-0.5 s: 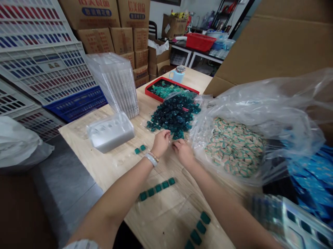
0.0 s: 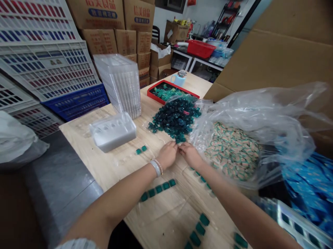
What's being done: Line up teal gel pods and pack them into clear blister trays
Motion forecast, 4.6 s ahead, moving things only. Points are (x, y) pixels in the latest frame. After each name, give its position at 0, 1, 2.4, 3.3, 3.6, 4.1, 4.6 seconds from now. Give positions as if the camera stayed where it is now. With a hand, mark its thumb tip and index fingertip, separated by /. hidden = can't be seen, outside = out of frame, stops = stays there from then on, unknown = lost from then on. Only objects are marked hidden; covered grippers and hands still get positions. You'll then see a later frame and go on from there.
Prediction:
left hand: (174, 148)/(178, 147) (177, 136)/(180, 135) (174, 138)/(173, 138) (166, 141)/(167, 141) (163, 143)/(163, 142) (158, 130)/(158, 132) (165, 134)/(168, 131)
right hand: (182, 150)/(178, 152) (183, 151)/(178, 149) (187, 139)/(188, 139) unknown

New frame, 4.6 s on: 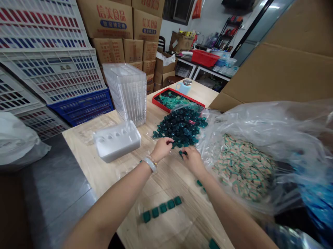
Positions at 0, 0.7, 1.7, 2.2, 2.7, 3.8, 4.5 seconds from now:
teal gel pod: (182, 154) (195, 152) (178, 164) (134, 186) (127, 182) (130, 171) hidden
teal gel pod: hidden hidden hidden (127, 198) (116, 200) (131, 184) (129, 176)
left hand: (171, 145)/(174, 142) (184, 147)/(186, 147) (176, 165)/(179, 158) (134, 190)/(138, 189) (122, 187)/(126, 184) (130, 189)/(134, 178) (122, 184)/(124, 184)
right hand: (183, 155)/(181, 153) (197, 153)/(196, 147) (177, 167)/(179, 170) (135, 186)/(138, 192) (131, 181)/(127, 179) (130, 184)/(135, 184) (129, 180)/(126, 177)

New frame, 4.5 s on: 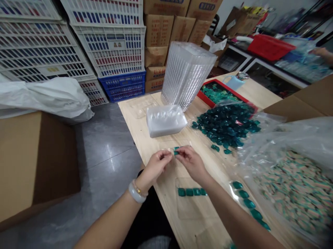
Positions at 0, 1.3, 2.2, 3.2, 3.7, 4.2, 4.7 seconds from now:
clear blister tray for teal pods: (174, 151) (174, 151) (160, 150) (176, 150) (187, 152) (185, 154) (183, 154)
teal gel pod: (176, 152) (161, 148) hidden (177, 147) hidden hidden hidden
teal gel pod: hidden (160, 162) (156, 148) (173, 144) hidden hidden hidden
left hand: (171, 157)/(171, 158) (160, 164)/(164, 158) (145, 152)/(148, 145) (169, 163)/(175, 158) (190, 151)/(191, 146) (190, 154)/(195, 152) (189, 155)/(194, 152)
right hand: (176, 155)/(173, 152) (161, 151)/(159, 147) (157, 150)/(155, 148) (181, 151)/(181, 150) (197, 154)/(193, 151) (198, 161)/(191, 157) (202, 168)/(198, 167)

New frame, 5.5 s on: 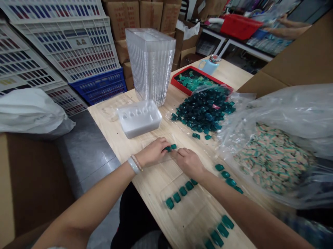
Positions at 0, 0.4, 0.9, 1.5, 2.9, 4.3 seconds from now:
left hand: (167, 151)/(173, 148) (168, 151)/(173, 150) (167, 151)/(172, 149) (153, 200)/(151, 196) (162, 213)/(171, 206) (159, 203)/(168, 194)
right hand: (177, 157)/(172, 151) (176, 157)/(172, 154) (185, 159)/(181, 159) (179, 153)/(177, 154) (168, 182)/(168, 185) (173, 166)/(171, 166)

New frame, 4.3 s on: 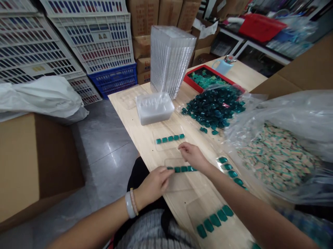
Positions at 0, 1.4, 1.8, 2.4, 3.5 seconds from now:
left hand: (168, 176)/(176, 171) (228, 34)/(238, 47) (236, 76)/(236, 85) (175, 156)/(172, 155) unknown
right hand: (181, 150)/(179, 151) (228, 50)/(223, 54) (217, 90)/(217, 86) (192, 151)/(192, 140) unknown

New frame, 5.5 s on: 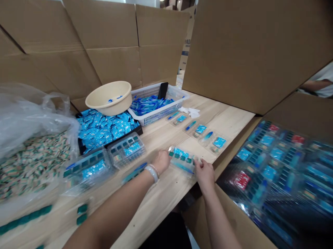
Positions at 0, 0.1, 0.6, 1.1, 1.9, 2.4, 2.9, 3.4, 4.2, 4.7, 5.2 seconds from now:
clear blister tray for teal pods: (182, 158) (180, 158) (185, 153) (194, 154) (176, 157) (177, 161) (175, 162) (172, 162) (172, 162) (172, 162) hidden
filled blister pack with blue sachet: (136, 176) (136, 176) (136, 176) (136, 176) (136, 176) (136, 176) (136, 176) (136, 176) (139, 182) (139, 184) (158, 172)
right hand: (196, 160)/(199, 159) (195, 159)/(199, 159) (198, 154)/(201, 151) (208, 143)/(208, 143) (188, 153)/(192, 153) (182, 153)/(191, 153) (176, 157)/(180, 148) (131, 208)/(132, 192) (133, 196)/(136, 184) (135, 178)/(141, 172) (170, 157)/(170, 157)

